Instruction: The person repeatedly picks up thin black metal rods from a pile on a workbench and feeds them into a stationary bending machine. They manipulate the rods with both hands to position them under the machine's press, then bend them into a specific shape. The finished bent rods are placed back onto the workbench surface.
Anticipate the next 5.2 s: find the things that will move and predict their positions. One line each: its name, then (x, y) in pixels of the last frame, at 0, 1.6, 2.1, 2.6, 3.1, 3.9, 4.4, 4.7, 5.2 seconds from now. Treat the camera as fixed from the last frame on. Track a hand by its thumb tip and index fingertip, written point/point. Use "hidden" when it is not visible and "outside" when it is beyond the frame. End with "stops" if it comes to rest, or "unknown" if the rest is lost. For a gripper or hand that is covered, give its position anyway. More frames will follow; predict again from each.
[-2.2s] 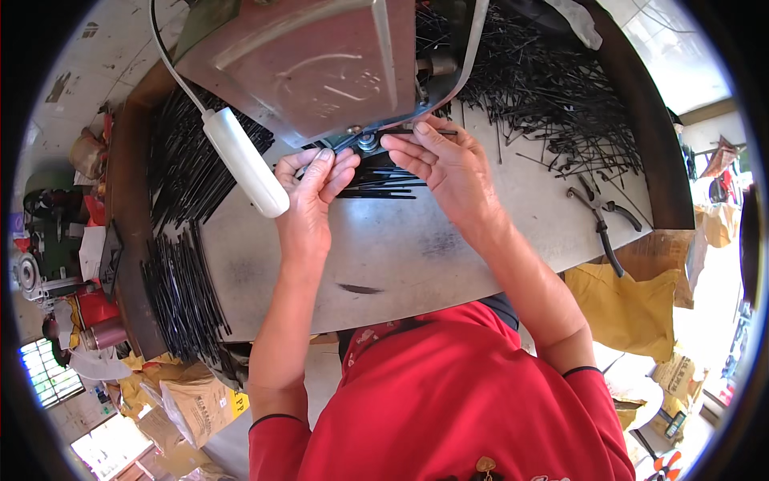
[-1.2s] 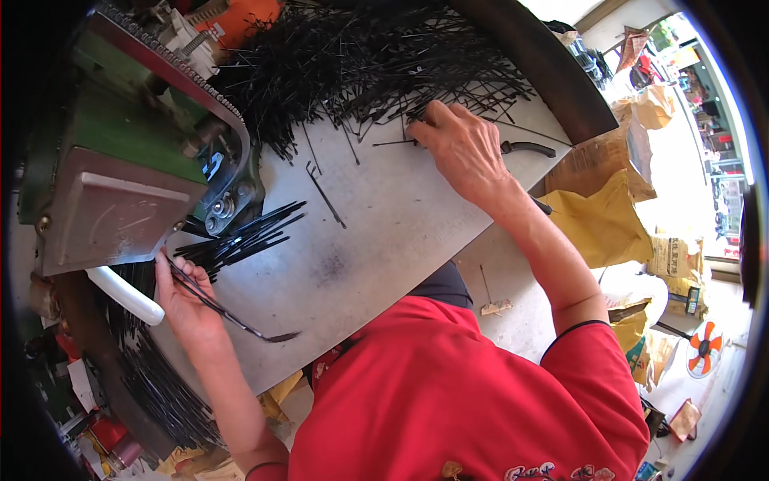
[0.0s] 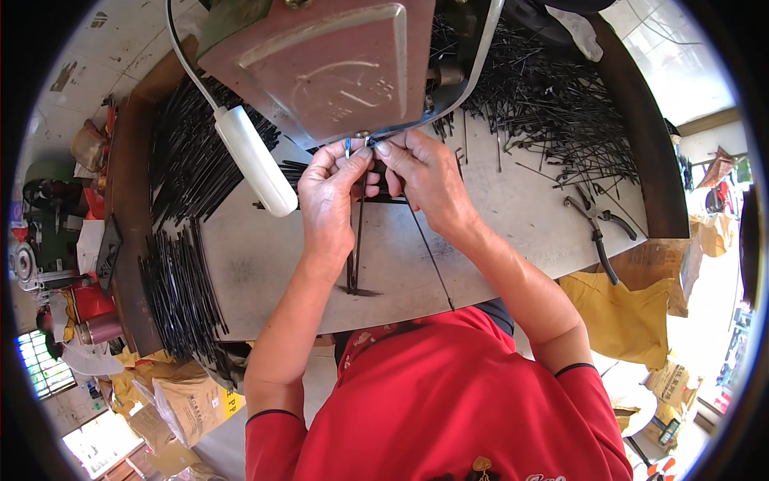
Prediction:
hinged black metal rib assembly: (357, 228) (394, 237) (392, 231) (398, 230) (391, 226) stops
thin black hooked wire: (417, 225) (439, 237) (438, 227) (430, 222) (431, 218) (424, 215) (423, 218) stops
left hand: (364, 151)/(363, 146) (384, 168)/(369, 171) (374, 168)/(361, 171) (376, 161)/(359, 166) (373, 160)/(355, 165) (373, 153)/(353, 161) (372, 155)/(353, 163) (377, 157)/(359, 163) (374, 153)/(351, 165)
right hand: (387, 148)/(380, 156) (405, 178)/(392, 181) (403, 175)/(391, 178) (400, 172)/(388, 174) (397, 164)/(382, 169) (395, 162)/(380, 165) (393, 163)/(379, 164) (398, 166)/(382, 168) (396, 163)/(385, 172)

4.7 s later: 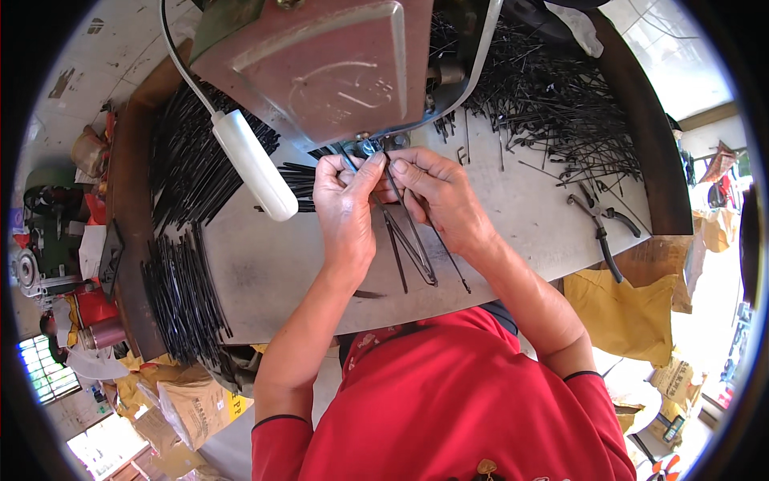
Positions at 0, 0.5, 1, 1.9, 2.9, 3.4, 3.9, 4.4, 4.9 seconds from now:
hinged black metal rib assembly: (398, 224) (394, 226) (283, 277) (212, 297) stops
thin black hooked wire: (428, 220) (430, 221) (284, 281) (222, 297) stops
short black metal rib: hidden hidden hidden (376, 209) (356, 179) (349, 182) (358, 179) stops
short black wire with hooked tip: (466, 136) (466, 136) (466, 136) (472, 190) (494, 193) stops
left hand: (378, 158)/(360, 164) (375, 154)/(352, 166) (280, 220)/(266, 216) (383, 212)/(385, 200) (364, 162)/(360, 144) (358, 160)/(358, 146) (361, 162)/(360, 146) stops
right hand: (400, 167)/(383, 169) (398, 163)/(386, 172) (410, 211)/(397, 208) (493, 193)/(489, 185) (400, 173)/(406, 163) (398, 174)/(402, 163) (399, 178)/(400, 165) (404, 179)/(397, 158) (401, 178)/(395, 159)

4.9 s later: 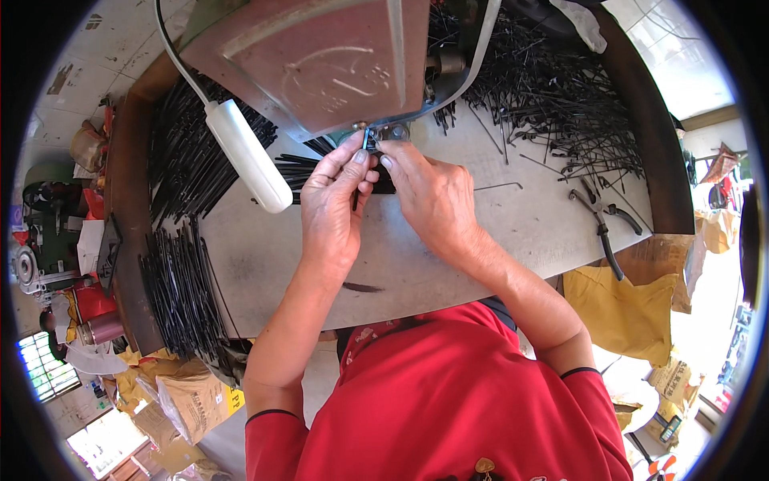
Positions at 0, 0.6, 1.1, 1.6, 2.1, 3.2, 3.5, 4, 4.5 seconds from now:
short black metal rib: (359, 172) (349, 150) (452, 176) (412, 237) (417, 183) (394, 174) stops
long black metal rib: hidden hidden hidden (229, 177) (244, 187) (361, 215) (352, 219) (357, 217) (361, 216)
left hand: (364, 157)/(359, 137) (363, 152)/(364, 142) (331, 174)/(329, 162) (259, 151)/(256, 145) (294, 129)/(295, 118) (362, 150)/(358, 135) stops
right hand: (399, 169)/(394, 150) (397, 160)/(393, 152) (439, 182)/(433, 168) (409, 242)/(399, 229) (409, 170)/(397, 170) (386, 157)/(380, 153) (390, 161)/(387, 160) (385, 157)/(381, 156) (385, 159)/(381, 159)

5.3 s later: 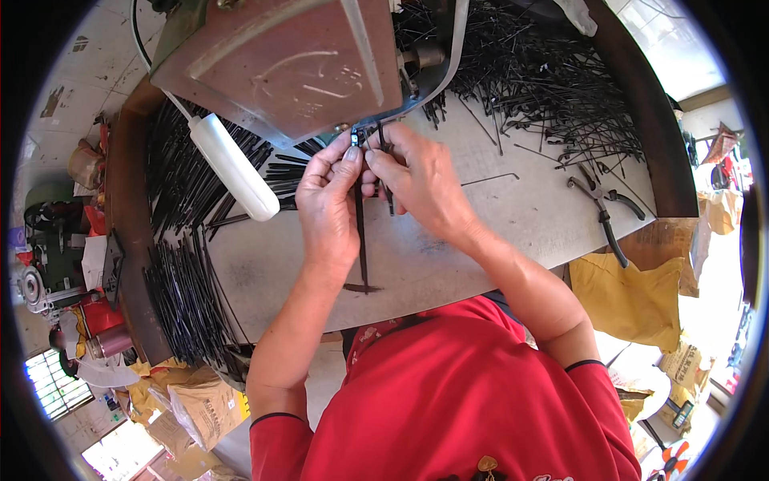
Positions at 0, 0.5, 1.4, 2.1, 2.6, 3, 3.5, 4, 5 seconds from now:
short black metal rib: (386, 170) (388, 171) (395, 167) (369, 177) (405, 123) (407, 126) stops
long black metal rib: (361, 214) (356, 222) (332, 224) (358, 226) (320, 150) (308, 159) (308, 165) (310, 169) (310, 173)
left hand: (354, 151)/(353, 136) (351, 158)/(349, 143) (345, 157)/(345, 148) (373, 220)/(363, 190) (303, 154)/(296, 151) (305, 155)/(301, 154) (311, 158)/(305, 160) (315, 160)/(313, 158) (317, 159)/(320, 157)
right hand: (375, 154)/(373, 155) (375, 155)/(374, 157) (377, 148)/(380, 158) (368, 181)/(377, 171) (420, 119)/(411, 123) (427, 121)/(414, 121) stops

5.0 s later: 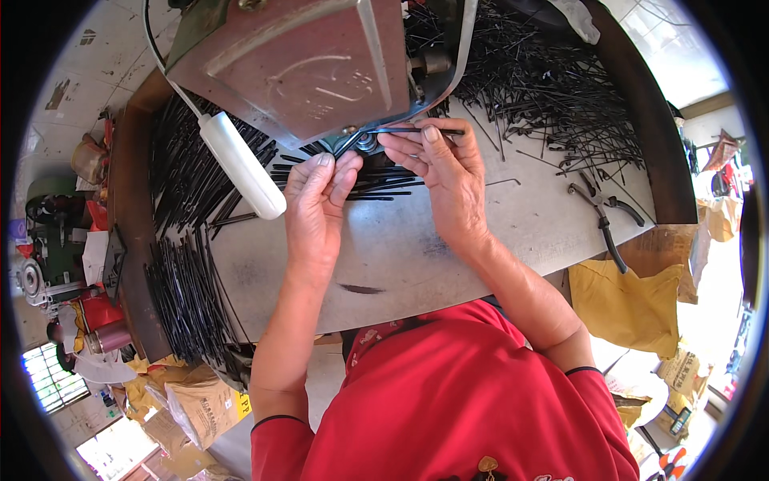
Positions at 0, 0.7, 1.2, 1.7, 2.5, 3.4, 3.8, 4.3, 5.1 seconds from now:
short black metal rib: (418, 131) (419, 134) (417, 130) (403, 121) (314, 241) (365, 236) (360, 228) stops
long black metal rib: (315, 174) (312, 165) (309, 166) (312, 151) (307, 231) (355, 228) (350, 223) stops
thin black hooked wire: hidden (539, 159) (539, 159) (539, 159) (549, 167) (470, 197) (421, 216) (420, 221) (432, 214)
black-handled pliers: (604, 212) (604, 212) (604, 212) (604, 212) (625, 214) (608, 214) stops
left hand: (322, 161)/(326, 159) (323, 155)/(326, 153) (318, 153)/(314, 153) (311, 151)/(301, 148) (277, 160)/(288, 154) (352, 159)/(352, 153) (358, 143)/(356, 141) stops
right hand: (436, 128)/(423, 126) (436, 131)/(424, 127) (435, 127)/(422, 124) (434, 100)/(421, 103) (574, 167)/(569, 157) (425, 172)/(421, 165) (383, 148)/(387, 155) (378, 143)/(375, 151) (373, 140)/(373, 150)

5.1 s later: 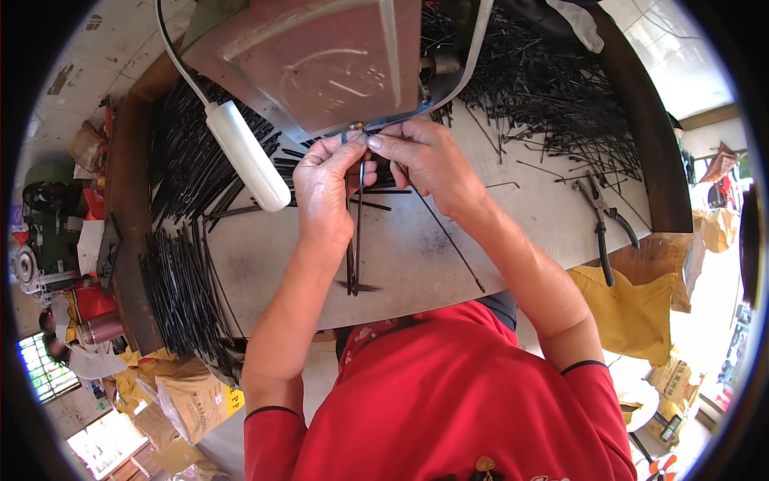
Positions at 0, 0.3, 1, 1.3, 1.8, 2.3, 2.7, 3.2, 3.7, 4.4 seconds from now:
short black metal rib: (359, 226) (386, 234) (404, 222) (404, 221) (392, 226) (393, 234) (316, 271) (297, 285) (364, 268) hidden
long black metal rib: (348, 219) (371, 224) (385, 210) (385, 210) (373, 212) (372, 216) (318, 259) (286, 270) (343, 257) (212, 291)
thin black hooked wire: (433, 214) (429, 226) (434, 210) (423, 218) (409, 219) (414, 224) (405, 229) (394, 235) (383, 241) (229, 290)
left hand: (360, 138)/(358, 140) (370, 158)/(361, 165) (375, 147)/(364, 151) (369, 147)/(360, 151) (367, 154)/(358, 163) (368, 151)/(355, 159) (305, 184)/(297, 179) (275, 220)/(262, 216) (340, 206)/(324, 202) (345, 218)/(352, 206)
right hand: (377, 138)/(375, 148) (395, 160)/(388, 167) (393, 151)/(384, 160) (391, 152)/(381, 162) (389, 161)/(376, 161) (388, 159)/(373, 164) (383, 206)/(369, 195) (454, 220)/(467, 214) (382, 249)/(386, 272) (525, 198)/(523, 192)

